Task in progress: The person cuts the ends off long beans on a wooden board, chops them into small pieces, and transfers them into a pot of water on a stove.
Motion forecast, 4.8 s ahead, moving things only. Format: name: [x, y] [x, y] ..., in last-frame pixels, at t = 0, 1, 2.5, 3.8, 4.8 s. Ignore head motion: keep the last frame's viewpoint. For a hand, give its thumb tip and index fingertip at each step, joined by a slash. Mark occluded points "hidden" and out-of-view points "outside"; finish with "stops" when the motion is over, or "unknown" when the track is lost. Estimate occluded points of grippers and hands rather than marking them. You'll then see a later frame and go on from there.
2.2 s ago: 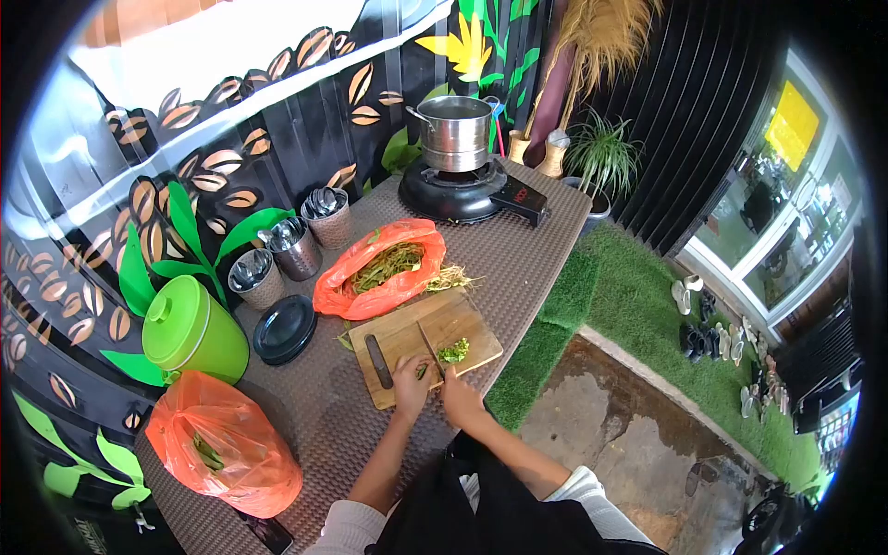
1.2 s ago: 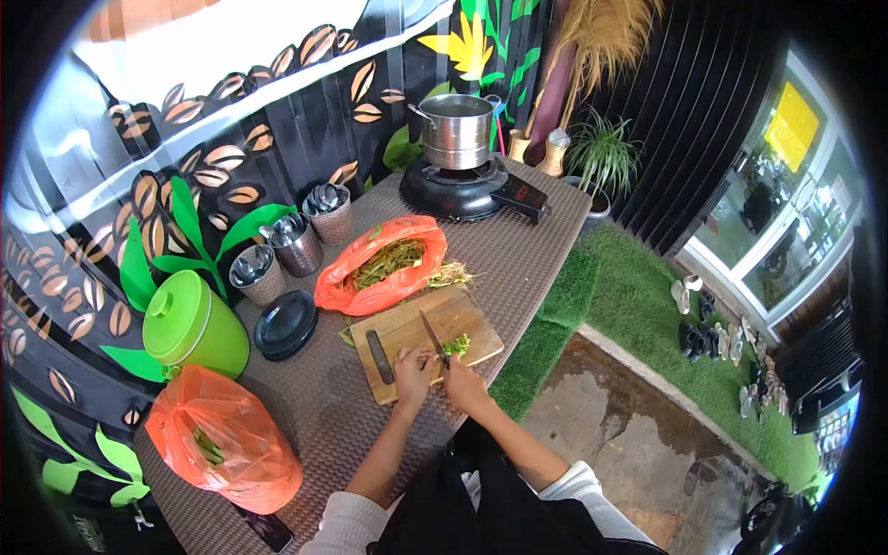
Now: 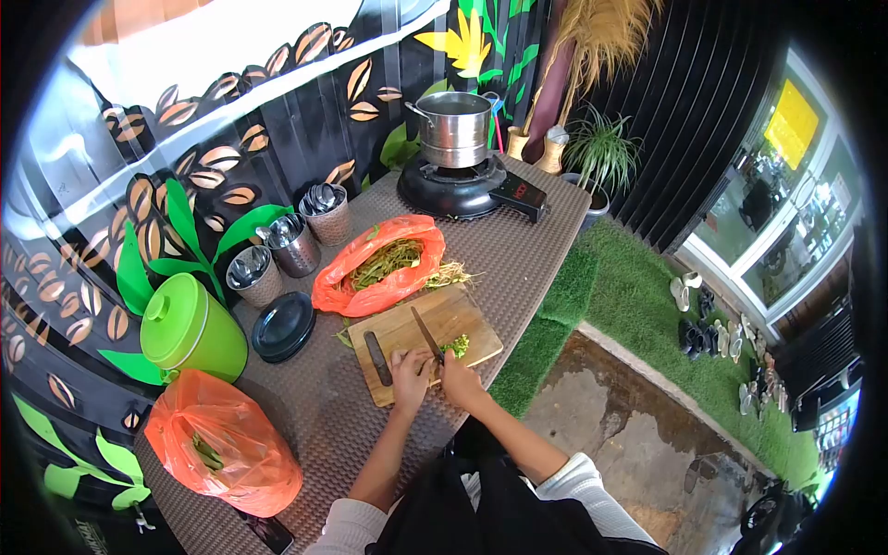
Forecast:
kitchen knife with black handle: [431, 341] [428, 348] [430, 346] [426, 347] [470, 348]
right hand: [443, 368]/[450, 359] [441, 380]/[448, 371] [441, 376]/[449, 370] [438, 372]/[446, 365] [473, 361]/[482, 363]

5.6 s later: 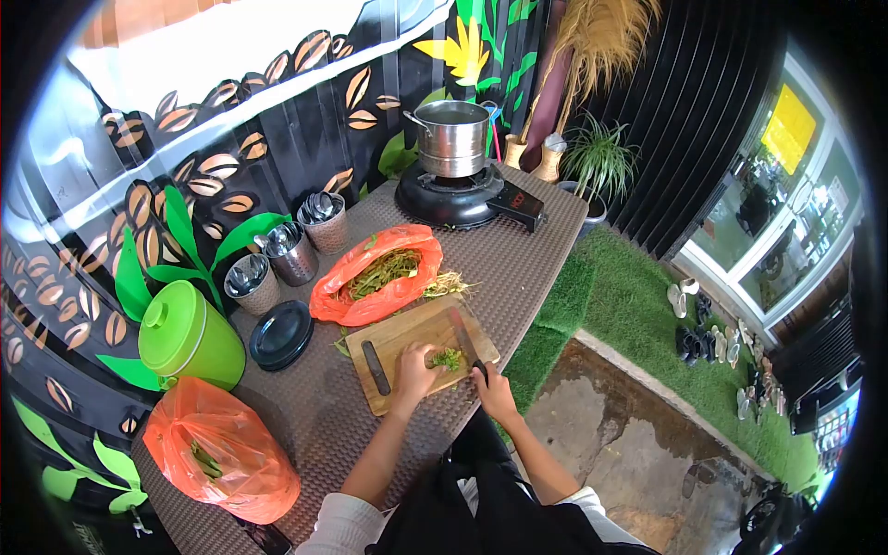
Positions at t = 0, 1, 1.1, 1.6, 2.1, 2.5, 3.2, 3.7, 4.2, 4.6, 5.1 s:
kitchen knife with black handle: [470, 350] [455, 350] [461, 340] [502, 148] [483, 87] [476, 91] [477, 94] [479, 95] [488, 103] [488, 189] [479, 333]
pile of chopped long bean pieces: [447, 359] [449, 357] [455, 346] [486, 147] [471, 105] [468, 121] stops
left hand: [445, 366]/[437, 346] [453, 361]/[451, 346] [458, 351]/[458, 334] [486, 153]/[485, 142] [465, 87]/[461, 85] [473, 101]/[476, 97] [463, 98]/[463, 94] [461, 103]/[464, 95] [466, 103]/[467, 101] [459, 185]/[459, 182] [425, 342]/[420, 340]
right hand: [475, 367]/[482, 368] [465, 371]/[465, 379] [472, 358]/[470, 371] [509, 156]/[506, 169] [495, 93]/[489, 103] [487, 96]/[482, 106] [489, 99]/[485, 108] [491, 100]/[487, 110] [501, 116]/[496, 126] [508, 203]/[499, 212] [496, 348]/[501, 349]

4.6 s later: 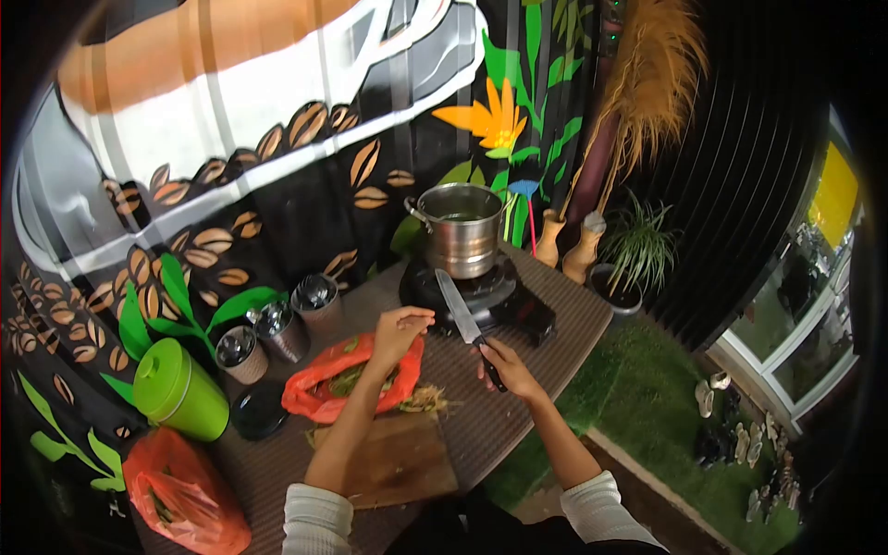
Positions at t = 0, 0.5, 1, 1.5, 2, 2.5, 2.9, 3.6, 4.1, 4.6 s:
kitchen knife with black handle: [465, 322] [435, 466] [415, 487] [401, 482] [394, 486] [399, 473] [454, 320] [480, 188] stops
left hand: [429, 316]/[432, 310] [375, 465]/[373, 461] [375, 476]/[373, 465] [380, 475]/[378, 470] [382, 480]/[378, 469] [386, 456]/[387, 450] [433, 294]/[435, 290] [464, 184]/[473, 172] [473, 200]/[473, 195] [464, 208]/[461, 192]
right hand: [485, 342]/[475, 350] [448, 486]/[456, 485] [422, 509]/[431, 503] [411, 503]/[419, 501] [408, 506]/[411, 503] [416, 490]/[411, 495] [475, 337]/[470, 343] [491, 195]/[493, 203] [492, 198]/[493, 205] [496, 202]/[496, 206]

